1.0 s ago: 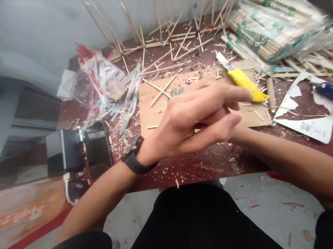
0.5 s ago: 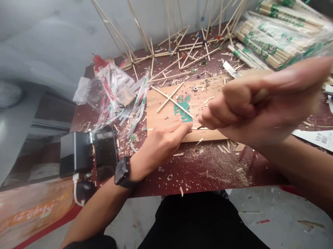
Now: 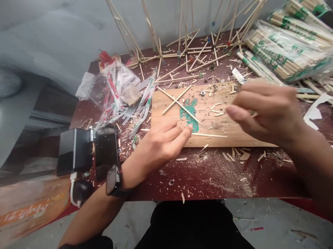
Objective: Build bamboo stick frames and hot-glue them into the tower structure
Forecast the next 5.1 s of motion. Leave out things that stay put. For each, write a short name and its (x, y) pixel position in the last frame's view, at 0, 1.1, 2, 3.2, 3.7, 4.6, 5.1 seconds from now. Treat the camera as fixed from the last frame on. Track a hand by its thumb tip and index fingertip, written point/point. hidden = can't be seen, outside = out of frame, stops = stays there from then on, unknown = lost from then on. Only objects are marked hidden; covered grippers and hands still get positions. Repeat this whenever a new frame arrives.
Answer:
yellow utility knife: (240, 77) (240, 77) (240, 77) (240, 77) (253, 93) (236, 163) (218, 138)
wooden pen: (253, 113) (229, 113) stops
long bamboo stick: (191, 134) (198, 143) (202, 149) (157, 138) stops
short bamboo stick piece: hidden hidden hidden (218, 151) (178, 124) (203, 140) (200, 134)
left hand: (187, 134)/(190, 132) (195, 143)/(192, 147) (200, 150)/(195, 152) (207, 149)/(208, 143) (184, 127)/(173, 112) (204, 145)/(204, 134) (190, 138)/(195, 141)
right hand: (223, 107)/(231, 115) (208, 142)/(199, 143) (211, 154)/(210, 155) (204, 153)/(208, 151) (241, 95)/(249, 97) (213, 138)/(209, 148) (206, 146)/(223, 137)

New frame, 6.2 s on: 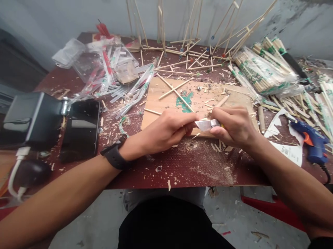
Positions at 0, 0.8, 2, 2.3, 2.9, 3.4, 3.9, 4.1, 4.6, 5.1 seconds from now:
yellow utility knife: (216, 123) (240, 92) (213, 117) (212, 119) (214, 119) (215, 123) (229, 104) (216, 123) (216, 123) (217, 115)
short bamboo stick piece: (201, 120) (197, 118) hidden hidden hidden (202, 120) (194, 109) (195, 115) (197, 118) (196, 115)
left hand: (192, 123)/(196, 130) (194, 123)/(195, 131) (190, 116)/(195, 118) (188, 116)/(196, 117) (191, 118)/(198, 120) (195, 122)/(202, 123) (195, 116)/(197, 120) (186, 118)/(199, 121) (184, 122)/(200, 126) (198, 124)/(205, 132)
right hand: (208, 132)/(221, 128) (235, 100)/(238, 111) (203, 123)/(211, 122) (199, 124)/(215, 123) (200, 124)/(217, 123) (206, 131)/(215, 125) (232, 109)/(239, 110) (204, 129)/(215, 125) (206, 132)/(216, 126) (212, 110)/(219, 115)

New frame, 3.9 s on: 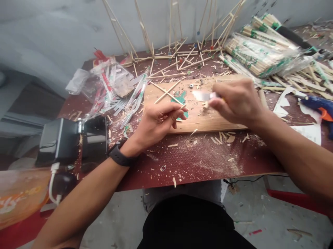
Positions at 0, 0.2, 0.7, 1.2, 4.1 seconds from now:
yellow utility knife: (213, 96) (204, 117) (205, 117) (207, 109) (197, 113)
short bamboo stick piece: (183, 107) (186, 113) (189, 115) (185, 113) (182, 112)
left hand: (185, 114)/(189, 117) (178, 117)/(190, 118) (177, 121)/(192, 122) (188, 121)/(197, 127) (176, 116)/(179, 121)
right hand: (213, 102)/(229, 100) (192, 125)/(209, 119) (195, 127)/(210, 120) (198, 106)/(212, 109) outside

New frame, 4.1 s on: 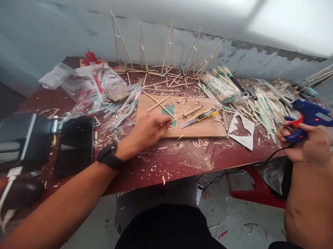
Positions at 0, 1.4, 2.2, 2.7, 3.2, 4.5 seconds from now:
blue hot glue gun: (309, 116) (200, 110) (199, 111) (199, 111) (199, 111) (242, 128)
short bamboo stick piece: (173, 120) (167, 110) (167, 111) (167, 111) (168, 111) (139, 85)
left hand: (168, 122)/(169, 127) (165, 113)/(166, 117) (166, 114)/(166, 117) (166, 114)/(166, 117) (166, 114)/(166, 118) (148, 88)/(154, 96)
right hand: (293, 117)/(293, 130) (189, 118)/(196, 126) (188, 120)/(197, 127) (187, 119)/(197, 128) (187, 119)/(197, 128) (249, 125)/(257, 117)

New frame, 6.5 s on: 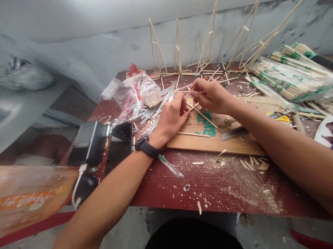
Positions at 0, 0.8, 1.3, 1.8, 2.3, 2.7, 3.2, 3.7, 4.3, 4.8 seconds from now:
right hand: (191, 94)/(194, 96) (193, 98)/(196, 101) (192, 100)/(202, 101) (190, 99)/(204, 99) (190, 95)/(207, 97) (189, 94)/(207, 99) (191, 96)/(206, 100) (189, 96)/(206, 99) (191, 104)/(208, 100) (192, 105)/(208, 101)

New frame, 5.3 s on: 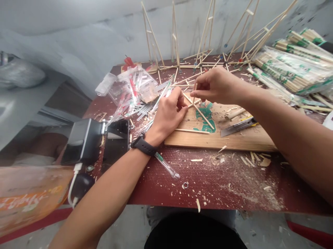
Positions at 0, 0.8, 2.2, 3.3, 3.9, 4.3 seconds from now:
short bamboo stick piece: (194, 98) (195, 98) (194, 98) (203, 64) (201, 84) (198, 103)
bamboo stick cross: (193, 104) (193, 104) (192, 104) (193, 103) (196, 112) (196, 112)
right hand: (187, 98)/(201, 97) (192, 96)/(198, 99) (190, 97)/(196, 98) (204, 60)/(206, 65) (207, 92)/(204, 93) (200, 104)/(205, 108)

